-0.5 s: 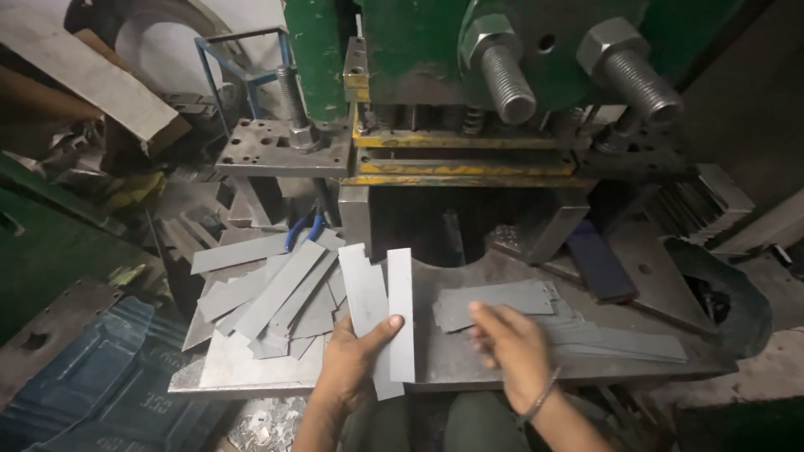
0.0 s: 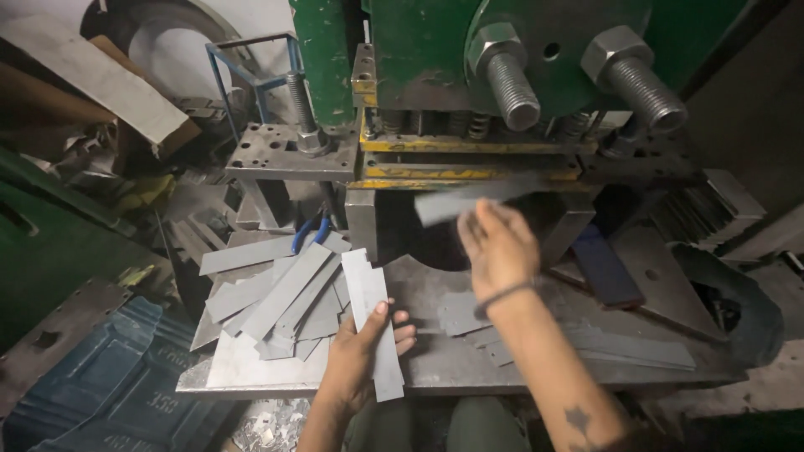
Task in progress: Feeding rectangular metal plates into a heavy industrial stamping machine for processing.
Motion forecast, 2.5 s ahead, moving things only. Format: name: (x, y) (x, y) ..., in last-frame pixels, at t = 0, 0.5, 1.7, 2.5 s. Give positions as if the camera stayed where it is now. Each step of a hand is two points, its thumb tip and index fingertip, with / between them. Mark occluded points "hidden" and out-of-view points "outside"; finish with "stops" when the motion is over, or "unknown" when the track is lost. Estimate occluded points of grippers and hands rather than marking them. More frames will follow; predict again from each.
rectangular grey metal plate: (475, 198) (456, 168) (500, 304) (499, 314)
right hand: (482, 210)/(486, 210) (473, 175)/(474, 176) (510, 314)/(504, 313) (632, 405)/(619, 364)

